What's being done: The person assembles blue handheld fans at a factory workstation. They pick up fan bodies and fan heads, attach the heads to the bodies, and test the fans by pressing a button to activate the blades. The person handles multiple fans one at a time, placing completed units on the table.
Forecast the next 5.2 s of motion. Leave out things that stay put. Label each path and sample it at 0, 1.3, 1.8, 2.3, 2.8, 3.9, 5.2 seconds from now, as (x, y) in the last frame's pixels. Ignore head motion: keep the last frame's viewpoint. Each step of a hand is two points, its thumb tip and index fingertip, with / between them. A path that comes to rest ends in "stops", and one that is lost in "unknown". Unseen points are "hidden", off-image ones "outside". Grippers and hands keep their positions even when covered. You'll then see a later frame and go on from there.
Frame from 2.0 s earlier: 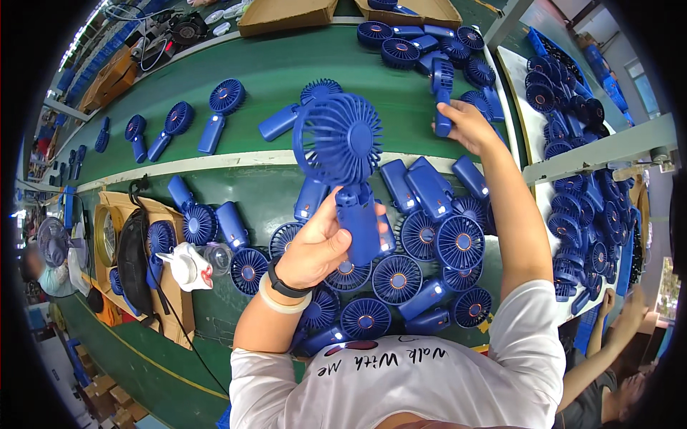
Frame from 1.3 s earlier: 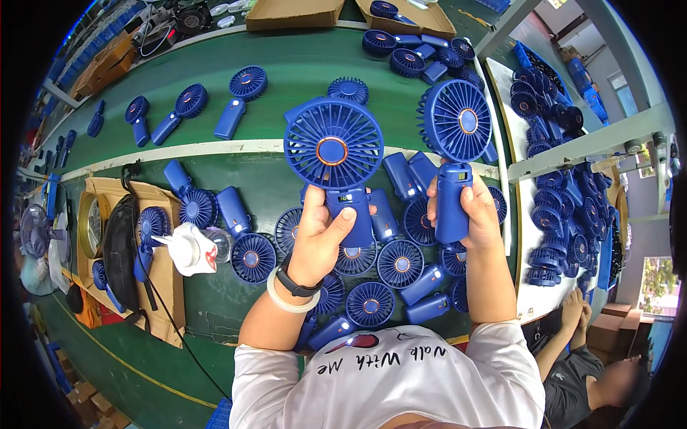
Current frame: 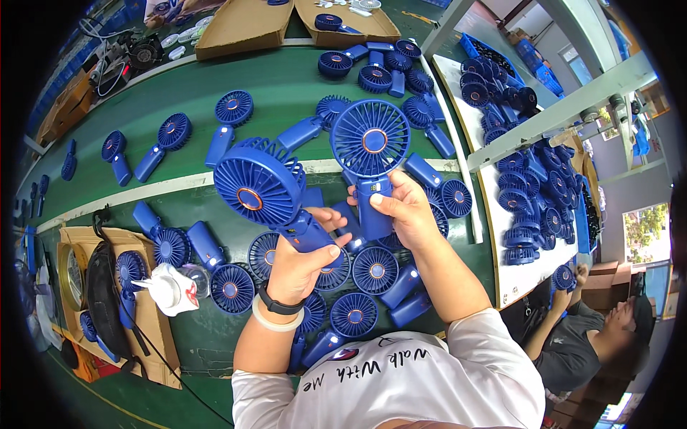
blue handheld fan: (279, 202) (254, 199) (253, 200) (242, 211) (237, 211) (224, 228) (45, 302)
blue handheld fan: (371, 163) (287, 179) (290, 179) (280, 184) (276, 183) (263, 191) (47, 276)
blue handheld fan: (318, 121) (353, 124) (384, 126) (397, 129) (386, 129) (365, 142) (43, 240)
left hand: (338, 251)/(326, 215) (280, 256)/(298, 188) (286, 262)/(300, 190) (281, 280)/(292, 194) (278, 284)/(289, 193) (295, 285)/(287, 206) (46, 263)/(49, 258)
right hand: (371, 198)/(364, 173) (342, 120)/(339, 113) (380, 144)/(395, 123) (434, 136)/(385, 141) (413, 149)/(374, 146) (366, 179)/(356, 154) (323, 117)/(318, 110)

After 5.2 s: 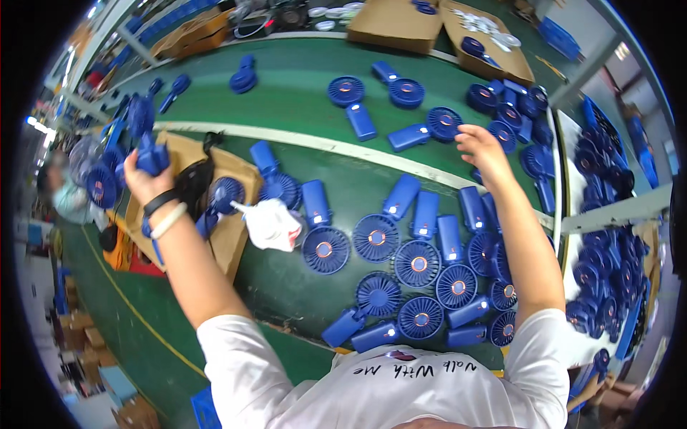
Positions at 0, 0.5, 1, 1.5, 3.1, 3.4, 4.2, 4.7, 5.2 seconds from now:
blue handheld fan: (116, 180) (115, 213) (96, 147) (418, 170) (535, 235) (542, 250) (624, 275) hidden hidden
blue handheld fan: (131, 161) (130, 199) (121, 109) (458, 179) (554, 245) (559, 258) (632, 283) hidden hidden
blue handheld fan: (143, 129) (155, 177) stops
blue handheld fan: (428, 129) (451, 127) (555, 157) (587, 248) (607, 295) (608, 312) (640, 290) hidden hidden
left hand: (135, 149)/(141, 147) (124, 187)/(131, 186) (120, 170)/(140, 107) (434, 247)/(458, 199) (482, 324)/(500, 272) (487, 322)/(520, 280) (407, 258)/(427, 219) (362, 225)/(373, 203) (391, 181)/(402, 177)
right hand: (461, 136)/(457, 128) (407, 147)/(420, 138) (529, 191)/(498, 168) (532, 248)/(515, 220) (572, 283)/(527, 238) (574, 291)/(536, 251) (646, 286)/(639, 281) (639, 265)/(636, 263) (607, 262)/(610, 245)

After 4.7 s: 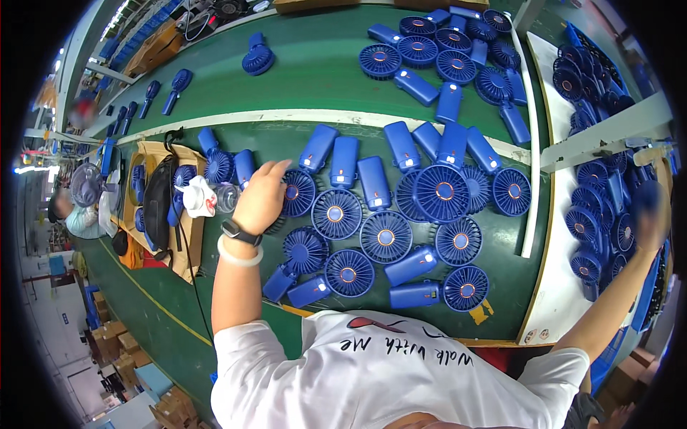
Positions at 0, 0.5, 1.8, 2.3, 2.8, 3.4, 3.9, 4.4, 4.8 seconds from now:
blue handheld fan: (306, 174) (306, 174) (301, 122) (303, 128) (302, 114) (292, 113) (299, 122) (280, 130) (285, 128)
blue handheld fan: (444, 177) (444, 177) (405, 110) (399, 96) (386, 61) (374, 90) (332, 105) (322, 111) (326, 110)
blue handheld fan: (395, 71) (395, 71) (395, 71) (395, 71) (395, 71) (395, 71) (395, 71) (432, 91) (402, 96)
left hand: (283, 182)/(290, 158) (304, 134)/(315, 127) (284, 171)/(314, 146) (311, 163)/(312, 129) (316, 142)/(312, 116) (332, 157)/(325, 132) (315, 168)/(332, 124) (289, 190)/(321, 123) (295, 190)/(322, 119)
right hand: (657, 214)/(653, 211) (602, 201)/(605, 176) (421, 172)/(393, 137) (437, 124)/(377, 113) (417, 80)/(364, 86) (361, 122)/(364, 97) (353, 141)/(349, 102) (455, 120)/(457, 83) (377, 126)/(388, 102)

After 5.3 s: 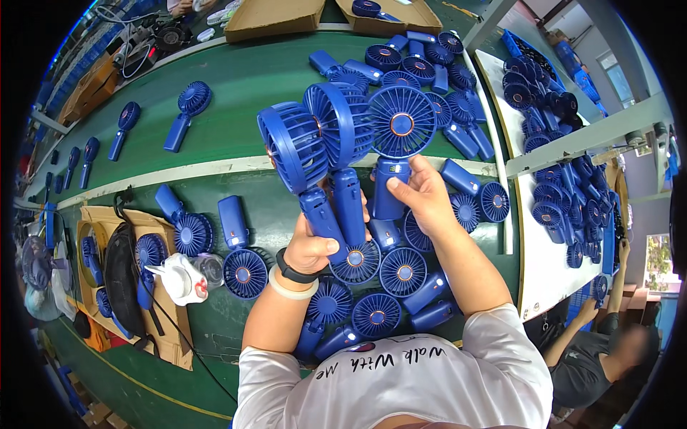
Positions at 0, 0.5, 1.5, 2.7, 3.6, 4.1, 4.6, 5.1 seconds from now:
blue handheld fan: (304, 178) (307, 179) (371, 197) (522, 196) (551, 253) (546, 247) stops
blue handheld fan: (342, 156) (342, 150) (370, 147) (524, 201) (563, 243) hidden hidden hidden
blue handheld fan: (397, 148) (401, 150) (371, 111) (550, 219) (570, 235) hidden hidden hidden
blue handheld fan: (188, 113) (188, 113) (188, 113) (324, 70) (360, 141) (325, 146) stops
blue handheld fan: (339, 75) (339, 75) (339, 75) (339, 75) (339, 75) (339, 75) (349, 92) (356, 106)
left hand: (337, 245)/(349, 179) (359, 243)/(351, 178) (388, 244)/(367, 184) (291, 95)/(306, 93) (339, 182)/(348, 154) (344, 185)/(335, 160) (345, 187)/(335, 160) (346, 193)/(329, 160)
right hand: (390, 178)/(387, 155) (390, 184)/(389, 157) (373, 231)/(367, 172) (548, 254)/(503, 204) (548, 243)/(574, 233) (408, 120)/(420, 90) (373, 122)/(354, 96) (377, 133)/(366, 115)

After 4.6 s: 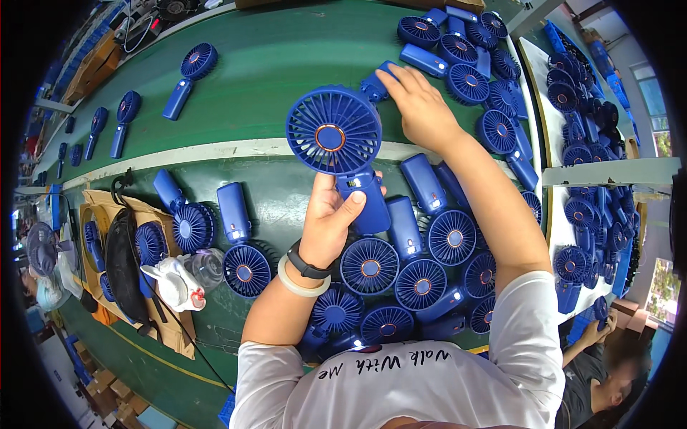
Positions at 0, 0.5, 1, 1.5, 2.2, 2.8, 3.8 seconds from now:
blue handheld fan: (342, 157) (337, 156) (326, 165) (324, 175) (322, 174) (313, 181) (322, 197)
blue handheld fan: (378, 86) (375, 102) (409, 142) (407, 138) (415, 134) (352, 154) (367, 157)
blue handheld fan: (505, 143) (505, 143) (505, 143) (505, 143) (505, 143) (508, 144) (451, 159)
left hand: (364, 192)/(354, 155) (364, 199)/(347, 155) (355, 227)/(355, 192) (343, 245)/(356, 206) (369, 230)/(374, 168) (345, 241)/(369, 174) (366, 255)/(380, 181)
right hand: (402, 106)/(380, 75) (405, 120)/(394, 98) (416, 191)/(406, 158) (408, 186)/(404, 153) (413, 178)/(411, 149) (509, 164)/(518, 140) (435, 193)/(433, 158)

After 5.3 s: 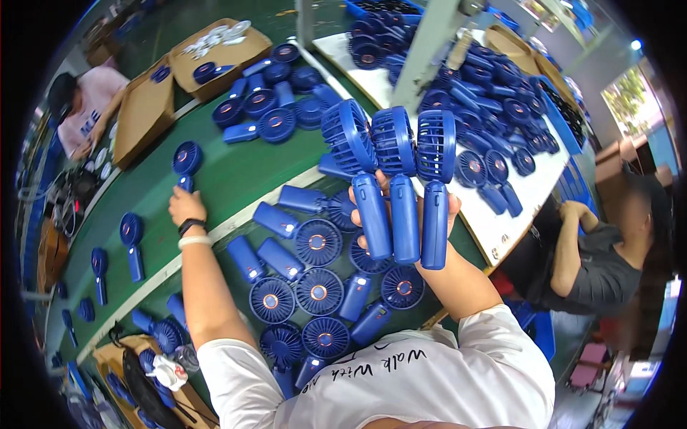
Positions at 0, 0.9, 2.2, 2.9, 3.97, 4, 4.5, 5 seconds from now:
blue handheld fan: (187, 168) (224, 216) (175, 198) (210, 231) (200, 233) (205, 243) (209, 274) (203, 254)
left hand: (197, 194)/(175, 189) (237, 267)/(243, 223) (175, 217)/(178, 210) (234, 252)/(222, 231) (177, 275)/(150, 272) (185, 272)/(160, 265) (238, 267)/(228, 264) (252, 276)/(212, 251)
right hand: (459, 198)/(374, 173) (487, 84)/(495, 94) (418, 197)/(414, 190) (284, 241)/(272, 233) (196, 274)/(167, 265) (207, 286)/(180, 279) (238, 304)/(227, 301) (177, 234)/(170, 219)

